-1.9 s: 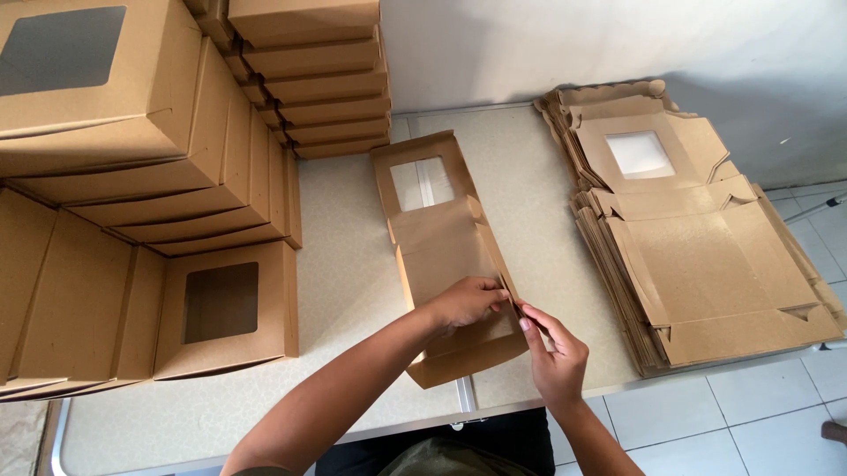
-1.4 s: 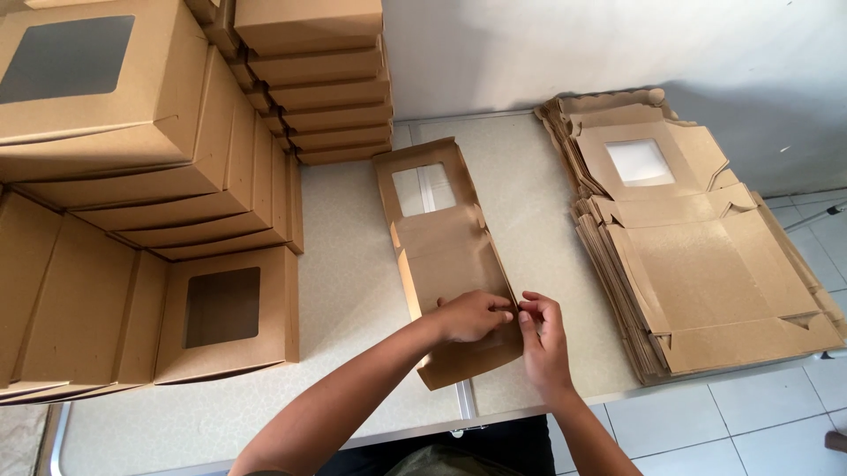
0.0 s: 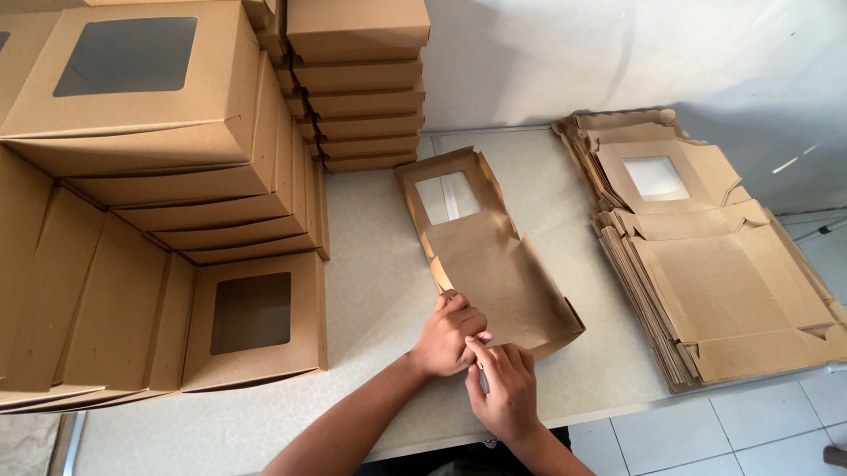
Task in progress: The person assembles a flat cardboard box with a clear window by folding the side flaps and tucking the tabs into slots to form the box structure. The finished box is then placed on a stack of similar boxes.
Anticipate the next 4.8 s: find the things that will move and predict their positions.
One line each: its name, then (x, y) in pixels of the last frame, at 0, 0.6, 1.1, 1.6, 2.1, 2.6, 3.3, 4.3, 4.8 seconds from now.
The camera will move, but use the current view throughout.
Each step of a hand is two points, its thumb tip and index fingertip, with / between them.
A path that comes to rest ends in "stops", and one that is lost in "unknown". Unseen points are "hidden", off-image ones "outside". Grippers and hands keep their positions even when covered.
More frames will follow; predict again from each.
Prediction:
brown cardboard box with clear window: (479, 257) (479, 250) (481, 246) (482, 246) (482, 244) (473, 253) (446, 275) (438, 274) (432, 271)
left hand: (490, 334)/(472, 340) (470, 304)/(470, 284) (472, 305)/(466, 291) (465, 303)/(462, 291) (462, 304)/(459, 299) (453, 307)/(450, 319) (409, 335)/(398, 335) (524, 388)/(529, 350) (481, 315)/(468, 271)
right hand: (478, 363)/(470, 340) (509, 335)/(499, 321) (496, 326)/(490, 326) (495, 326)/(484, 332) (471, 328)/(465, 324) (461, 359)/(461, 351) (529, 277)/(521, 272) (489, 249)/(477, 234) (487, 251)/(479, 236)

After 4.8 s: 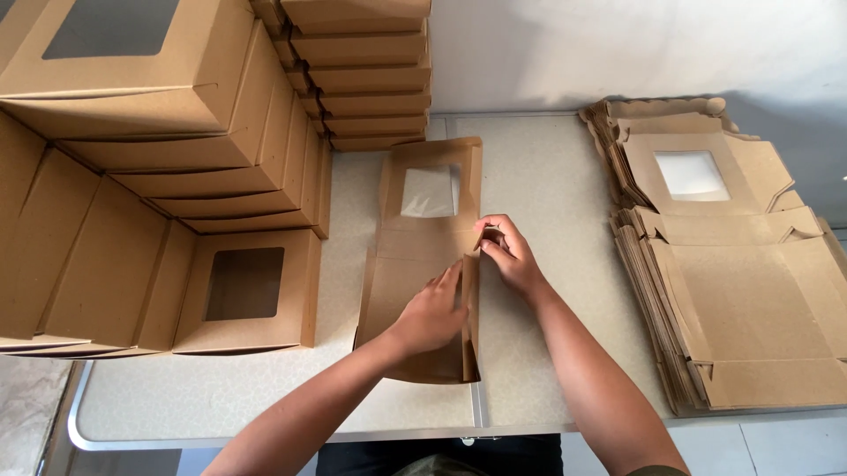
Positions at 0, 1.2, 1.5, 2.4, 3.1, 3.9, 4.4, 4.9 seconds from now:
brown cardboard box with clear window: (423, 259) (417, 251) (419, 253) (447, 240) (436, 243) (434, 244) (430, 244) (428, 241)
left hand: (468, 309)/(461, 261) (472, 296)/(463, 293) (480, 294)/(471, 292) (393, 233)/(385, 219) (373, 212)/(374, 209) (379, 211)/(389, 218) (363, 215)/(379, 215) (362, 215)/(377, 214)
right hand: (483, 243)/(476, 225) (472, 260)/(461, 263) (476, 258)/(468, 264) (502, 242)/(500, 256) (497, 247)/(483, 256) (489, 254)/(477, 258) (485, 250)/(476, 254) (479, 254)/(462, 261)

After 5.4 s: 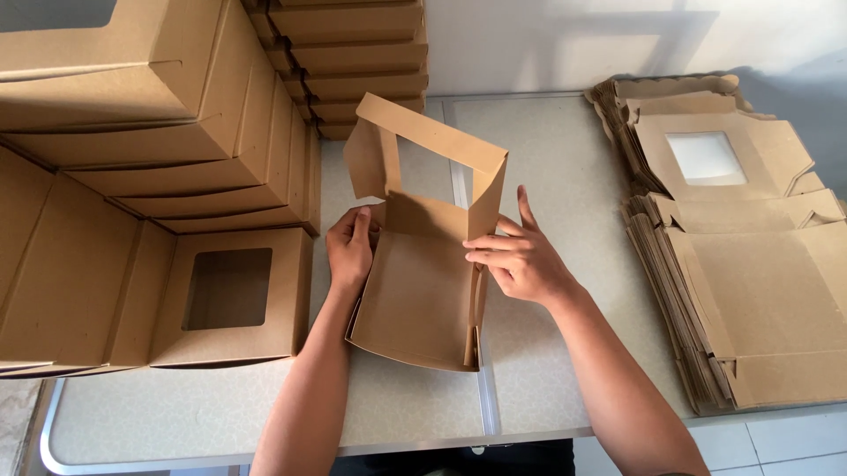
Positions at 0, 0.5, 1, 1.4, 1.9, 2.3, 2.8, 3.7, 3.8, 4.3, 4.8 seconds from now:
brown cardboard box with clear window: (423, 235) (432, 236) (409, 210) (422, 164) (448, 157) (446, 156) (462, 163) (423, 169) (420, 169) (421, 187) (425, 190)
left hand: (359, 212)/(378, 215) (356, 210)/(373, 203) (321, 212)/(330, 201) (359, 209)/(351, 191) (410, 230)/(408, 201) (408, 226)/(410, 217) (424, 230)/(429, 229) (379, 221)/(388, 221) (375, 221)/(385, 221) (365, 221)/(369, 210) (358, 216)/(369, 197)
right hand: (488, 252)/(469, 260) (477, 253)/(472, 248) (479, 261)/(478, 239) (432, 287)/(425, 264) (477, 247)/(461, 229) (474, 250)/(461, 242) (470, 251)/(460, 249) (522, 217)/(535, 193) (525, 212)/(522, 198) (499, 229)/(494, 195) (497, 239)/(491, 192)

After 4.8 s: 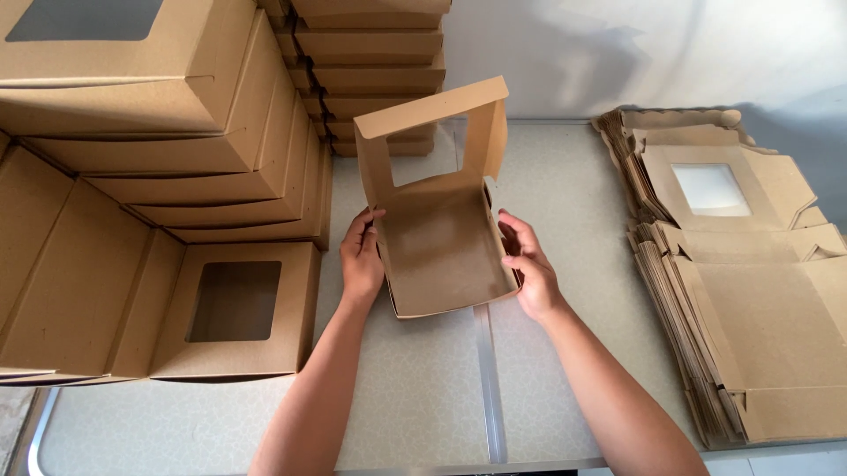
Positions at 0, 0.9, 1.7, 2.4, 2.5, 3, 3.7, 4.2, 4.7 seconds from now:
brown cardboard box with clear window: (437, 209) (457, 248) (456, 251) (465, 246) (466, 247) (472, 250) (479, 259) (480, 249) (478, 249)
left hand: (368, 232)/(380, 214) (393, 241)/(392, 209) (380, 225)/(402, 201) (376, 225)/(386, 212) (380, 227)/(395, 222) (397, 233)/(400, 215) (393, 235)/(402, 214) (399, 228)/(400, 209) (411, 238)/(403, 211)
right hand: (507, 260)/(502, 214) (523, 240)/(528, 207) (539, 239)/(528, 218) (539, 231)/(528, 216) (536, 235)/(528, 222) (541, 240)/(538, 215) (530, 233)/(548, 209) (525, 240)/(538, 213) (528, 245)/(542, 218)

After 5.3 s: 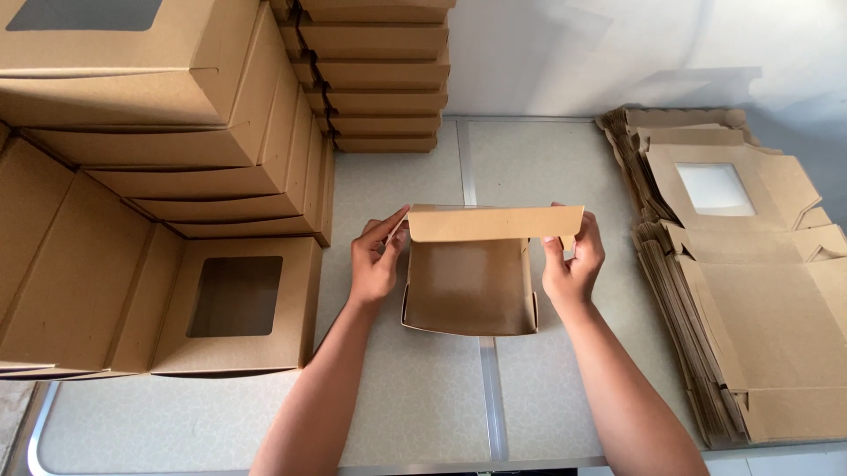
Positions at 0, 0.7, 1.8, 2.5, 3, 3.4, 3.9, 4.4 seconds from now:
brown cardboard box with clear window: (479, 262) (468, 254) (486, 238) (496, 237) (488, 232) (462, 220) (459, 217) (468, 202)
left hand: (401, 235)/(406, 210) (389, 229)/(395, 202) (432, 260)/(412, 207) (451, 268)/(420, 209) (428, 267)/(423, 209) (399, 233)/(406, 199) (396, 230)/(401, 195) (425, 252)/(416, 205)
right hand: (548, 229)/(553, 216) (512, 249)/(529, 216) (536, 226)/(530, 205) (546, 229)/(541, 205) (534, 246)/(535, 205) (521, 258)/(522, 204) (492, 282)/(520, 205) (508, 251)/(530, 206)

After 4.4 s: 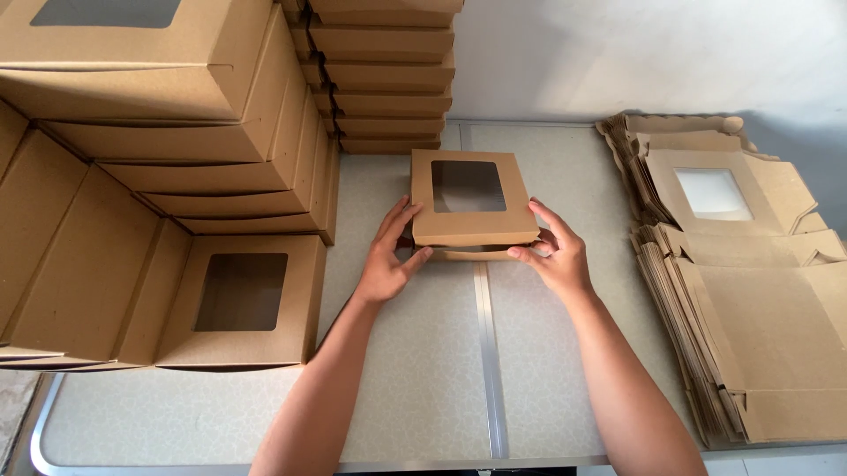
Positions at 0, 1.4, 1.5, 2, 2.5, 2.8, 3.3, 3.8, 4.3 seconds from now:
brown cardboard box with clear window: (471, 204) (452, 221) (447, 217) (465, 201) (461, 234) (460, 233) (461, 233) (468, 241) (467, 241)
left hand: (428, 251)/(420, 205) (371, 221)/(384, 210) (364, 221)/(378, 208) (398, 253)/(372, 197) (407, 256)/(378, 201) (410, 258)/(379, 202) (408, 253)/(381, 199) (394, 235)/(390, 198) (429, 264)/(433, 227)
right hand: (510, 252)/(532, 208) (453, 297)/(461, 264) (454, 312)/(470, 258) (505, 271)/(550, 208) (500, 265)/(537, 210) (500, 264)/(537, 212) (501, 265)/(535, 212) (523, 253)/(552, 199) (529, 243)/(519, 218)

